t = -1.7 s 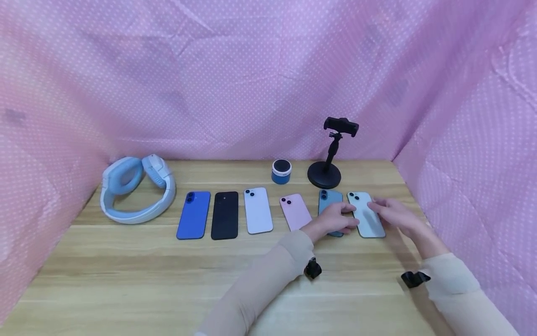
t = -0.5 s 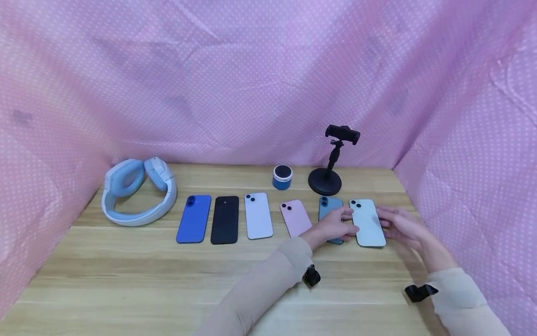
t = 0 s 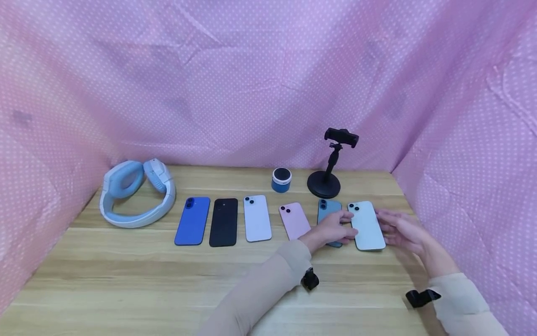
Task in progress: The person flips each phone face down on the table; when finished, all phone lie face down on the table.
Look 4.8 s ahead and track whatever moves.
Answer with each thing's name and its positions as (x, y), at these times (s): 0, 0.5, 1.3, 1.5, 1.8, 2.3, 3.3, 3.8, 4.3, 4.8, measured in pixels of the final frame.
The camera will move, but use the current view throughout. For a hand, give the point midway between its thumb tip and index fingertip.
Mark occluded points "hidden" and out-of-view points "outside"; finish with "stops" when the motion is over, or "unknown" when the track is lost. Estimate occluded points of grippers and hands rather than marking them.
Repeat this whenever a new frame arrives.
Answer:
left hand: (357, 226) (358, 224) (362, 222) (363, 221) (365, 220) (366, 217) (356, 223) (357, 224) stops
right hand: (375, 214) (374, 211) (370, 210) (368, 210) (367, 211) (366, 213) (365, 217) stops

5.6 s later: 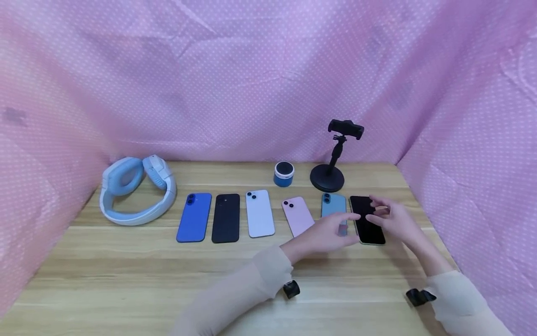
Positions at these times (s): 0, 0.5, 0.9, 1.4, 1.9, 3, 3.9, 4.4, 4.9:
left hand: (361, 228) (338, 212) (337, 213) (337, 216) (334, 213) (327, 207) (330, 211) stops
right hand: (369, 207) (348, 212) (342, 215) (341, 214) (340, 216) (338, 210) (340, 207) stops

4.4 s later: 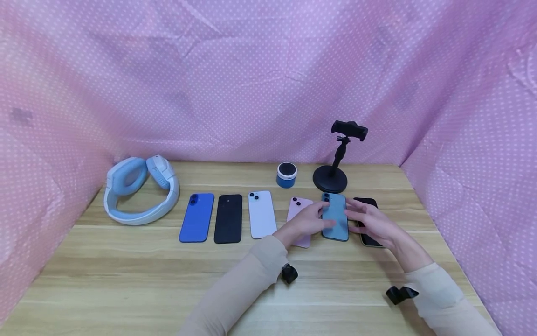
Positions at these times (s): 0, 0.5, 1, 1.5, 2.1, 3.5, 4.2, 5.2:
left hand: (333, 212) (333, 213) (333, 212) (331, 212) (332, 218) (333, 205) (326, 207) (321, 214)
right hand: (345, 207) (346, 207) (348, 206) (341, 205) (344, 206) (334, 205) (331, 209) (331, 214)

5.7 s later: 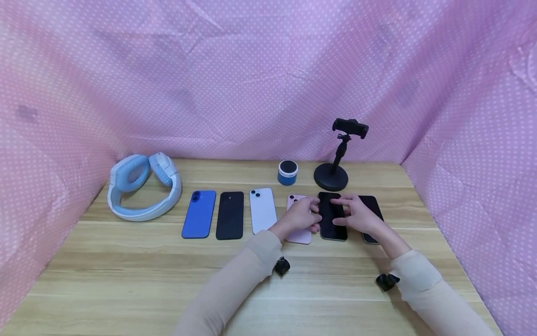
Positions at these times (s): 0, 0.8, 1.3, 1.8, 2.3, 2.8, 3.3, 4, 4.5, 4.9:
left hand: (320, 209) (312, 206) (296, 206) (293, 209) (290, 210) stops
right hand: (332, 211) (334, 207) (314, 205) (304, 211) (304, 212) (303, 212) (304, 211) (306, 206) (310, 201) (315, 197)

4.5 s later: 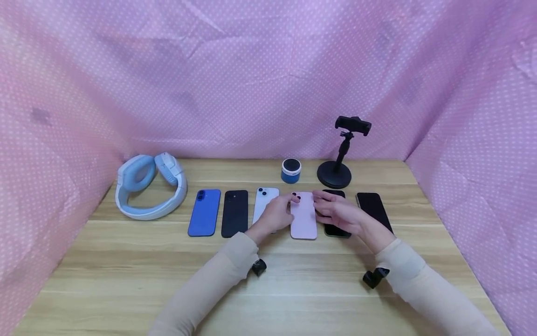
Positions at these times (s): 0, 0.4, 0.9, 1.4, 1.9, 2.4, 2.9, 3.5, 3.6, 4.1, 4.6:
left hand: (294, 210) (295, 210) (294, 209) (296, 209) (298, 209) (301, 207) (302, 204) (305, 198) (306, 197) (305, 196) (301, 195)
right hand: (314, 199) (318, 195) (321, 197) (318, 197) (313, 197) (311, 197) (310, 194) (310, 192) (308, 192) (305, 194) (301, 196)

